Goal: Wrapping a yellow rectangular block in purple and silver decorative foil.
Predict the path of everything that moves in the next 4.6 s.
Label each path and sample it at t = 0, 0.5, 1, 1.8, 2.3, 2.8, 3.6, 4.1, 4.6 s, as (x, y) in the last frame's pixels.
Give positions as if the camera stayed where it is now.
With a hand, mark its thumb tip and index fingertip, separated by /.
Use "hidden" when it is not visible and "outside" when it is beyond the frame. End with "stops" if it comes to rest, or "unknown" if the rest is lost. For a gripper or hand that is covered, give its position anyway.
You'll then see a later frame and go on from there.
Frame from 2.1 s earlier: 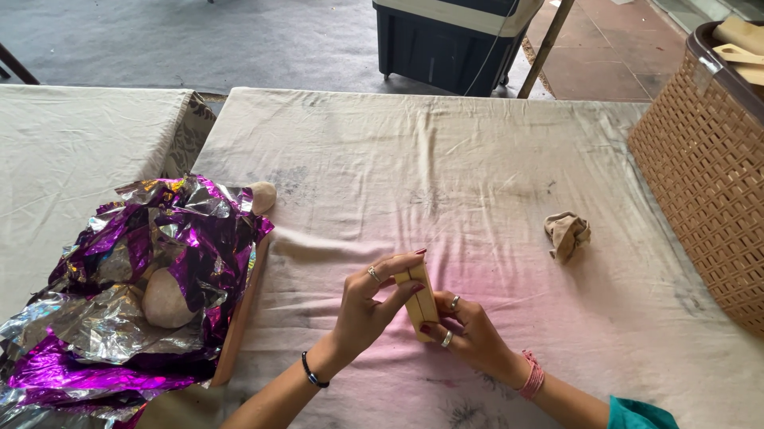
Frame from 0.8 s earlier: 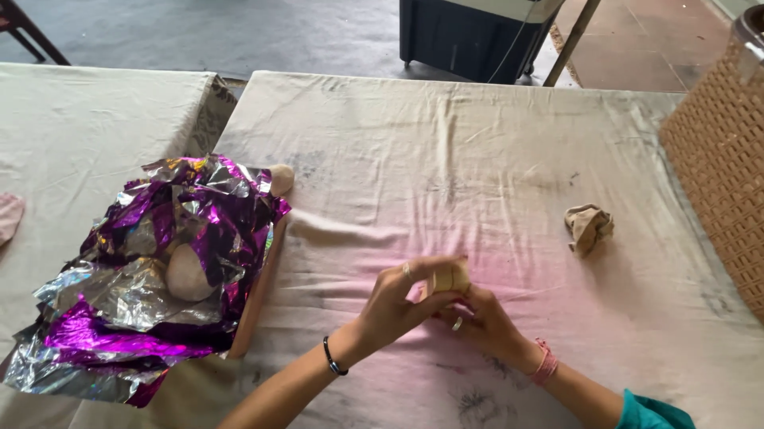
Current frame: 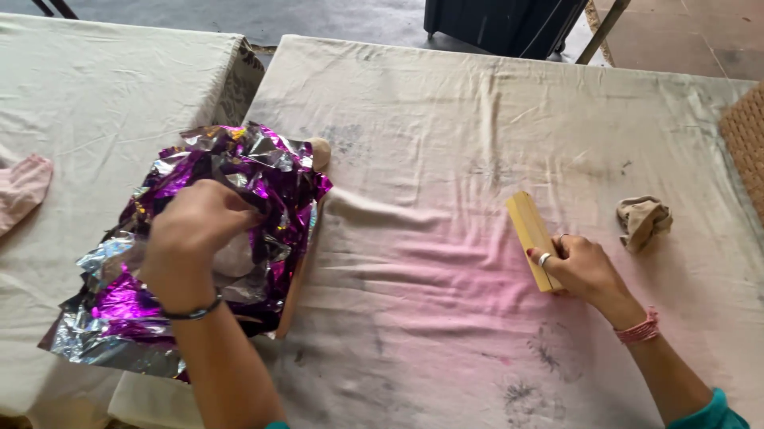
yellow grooved block half: (540, 238) (572, 238) (572, 238) (572, 238) (572, 238) (572, 238) (572, 238) (572, 238) (575, 233)
purple and silver foil sheet: hidden hidden hidden (282, 204) (349, 147) (490, 247) (457, 270) (442, 271) (448, 268)
left hand: (255, 210)/(240, 212) (237, 209)/(233, 209) (297, 223)/(274, 210) (257, 218)/(253, 212) (262, 206)/(243, 189) (444, 265)/(448, 234) (453, 270)/(442, 223) (437, 241)/(412, 189) (486, 301)/(471, 238)
right hand: (533, 249)/(541, 256) (337, 223)/(359, 208) (301, 204)/(308, 210) (277, 215)/(285, 212) (444, 89)/(440, 75) (569, 235)/(558, 229) (461, 337)/(474, 269) (459, 341)/(466, 270) (517, 270)/(540, 255)

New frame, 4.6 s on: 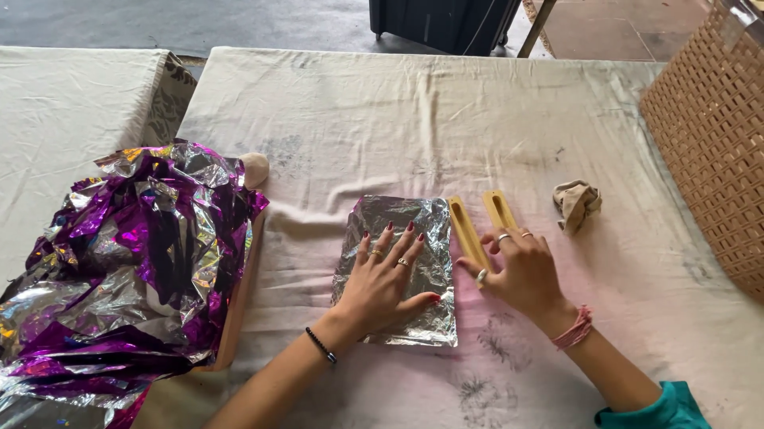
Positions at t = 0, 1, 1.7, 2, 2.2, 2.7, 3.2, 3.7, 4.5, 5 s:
yellow grooved block half: (468, 236) (511, 234) (506, 229) (506, 229) (506, 229) (514, 205) (435, 292) (443, 295) (446, 296) (452, 297)
yellow grooved block half: (505, 223) (529, 206) (512, 225) (511, 225) (512, 226) (530, 202) (442, 285) (445, 281) (450, 283) (458, 282)
purple and silver foil sheet: (398, 271) (398, 271) (398, 271) (398, 271) (398, 271) (438, 259) stops
left hand: (437, 297)/(417, 236) (437, 296)/(419, 237) (437, 296)/(419, 236) (437, 294)/(420, 236) (438, 294)/(421, 235) (480, 299)/(455, 224) (426, 301)/(415, 255) (411, 304)/(421, 268) (424, 361)/(424, 305) (424, 327)/(418, 305)
right hand: (463, 263)/(484, 246) (537, 219)/(534, 224) (511, 244)/(533, 250) (502, 245)/(535, 251) (503, 247)/(534, 250) (519, 229)/(540, 219) (471, 290)/(458, 265) (482, 296)/(465, 266) (497, 289)/(473, 272) (485, 297)/(475, 274)

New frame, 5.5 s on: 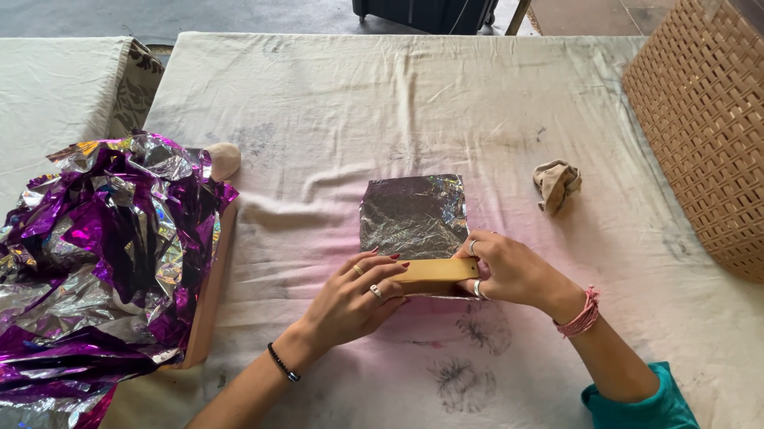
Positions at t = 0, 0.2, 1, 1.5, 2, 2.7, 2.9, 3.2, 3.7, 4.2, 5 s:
yellow grooved block half: (431, 271) (430, 270) (427, 267) (424, 260) (421, 259) (412, 252) (414, 248) hidden hidden hidden hidden
left hand: (402, 300)/(397, 289) (393, 293)/(393, 282) (402, 295)/(391, 278) (391, 274)/(386, 265) (391, 271)/(391, 257) (386, 258)/(390, 252) (385, 254)/(390, 247) (388, 236)/(393, 238) (403, 273)/(399, 235) (396, 268)/(395, 239) (401, 272)/(403, 254)
right hand: (466, 288)/(459, 261) (473, 286)/(463, 249) (474, 275)/(475, 266) (468, 262)/(468, 258) (457, 268)/(454, 259) (434, 285)/(427, 258) (436, 284)/(426, 254) (439, 269)/(426, 243) (436, 265)/(426, 240) (442, 268)/(425, 235) (446, 278)/(438, 258)

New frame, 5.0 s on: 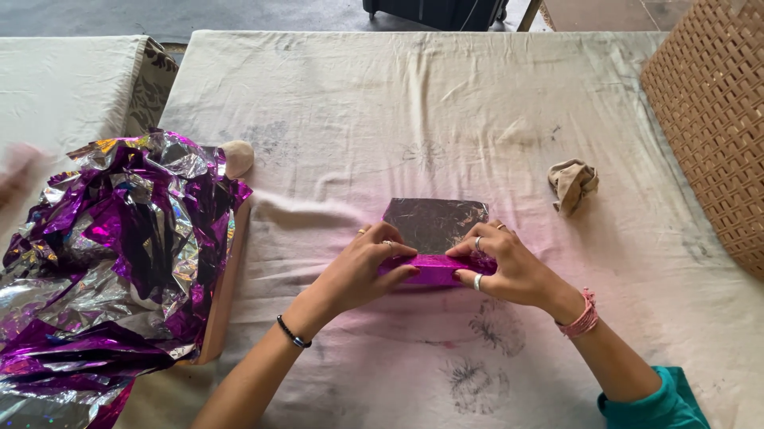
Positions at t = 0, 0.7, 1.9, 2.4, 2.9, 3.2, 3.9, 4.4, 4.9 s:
purple and silver foil sheet: (433, 247) (435, 244) (442, 247) (431, 257) (426, 257) (427, 260) (428, 262) (431, 268) (432, 261)
left hand: (413, 272)/(414, 253) (409, 259)/(392, 247) (411, 270)/(419, 252) (415, 272)/(421, 252) (405, 255)/(408, 222) (381, 232)/(392, 227) (381, 270)/(394, 264) (398, 285)/(414, 241) (404, 272)/(417, 255)
right hand: (458, 278)/(449, 258) (458, 263)/(459, 256) (456, 221)/(454, 208) (459, 275)/(455, 267) (456, 281)/(449, 272) (456, 281)/(451, 273) (458, 280)/(450, 264) (459, 280)/(452, 274) (460, 273)/(455, 267)

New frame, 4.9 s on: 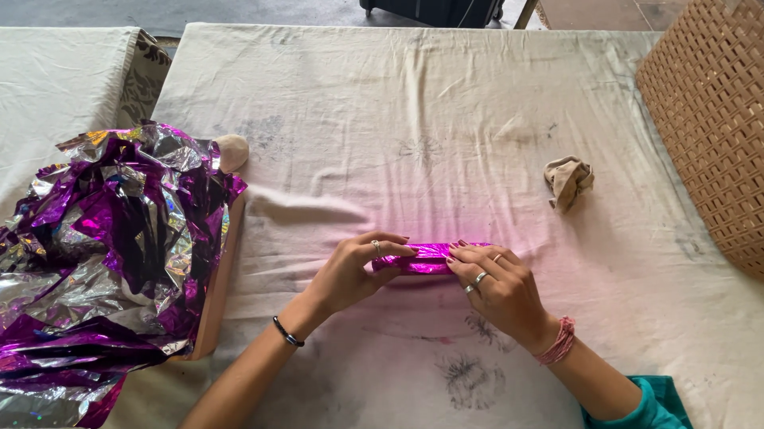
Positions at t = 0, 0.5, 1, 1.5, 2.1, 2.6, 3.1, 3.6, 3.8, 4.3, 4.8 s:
purple and silver foil sheet: (430, 257) (424, 261) (429, 262) (433, 270) (436, 269) (434, 264) (436, 262) (450, 260) (479, 207) (444, 116) (417, 103)
left hand: (402, 268)/(414, 252) (400, 266)/(406, 243) (405, 278)/(415, 243) (408, 283)/(410, 251) (403, 278)/(402, 260) (408, 269)/(404, 255) (409, 271)/(404, 253) (414, 272)/(402, 237) (407, 254)/(398, 225) (434, 279)/(409, 232) (440, 283)/(421, 237)
right hand: (457, 270)/(453, 264) (453, 275)/(446, 257) (457, 276)/(450, 255) (461, 275)/(453, 254) (462, 279)/(451, 258) (451, 284)/(458, 240) (461, 277)/(458, 244) (480, 265)/(471, 250) (503, 216)/(495, 207) (463, 119)/(457, 123) (430, 104)/(428, 106)

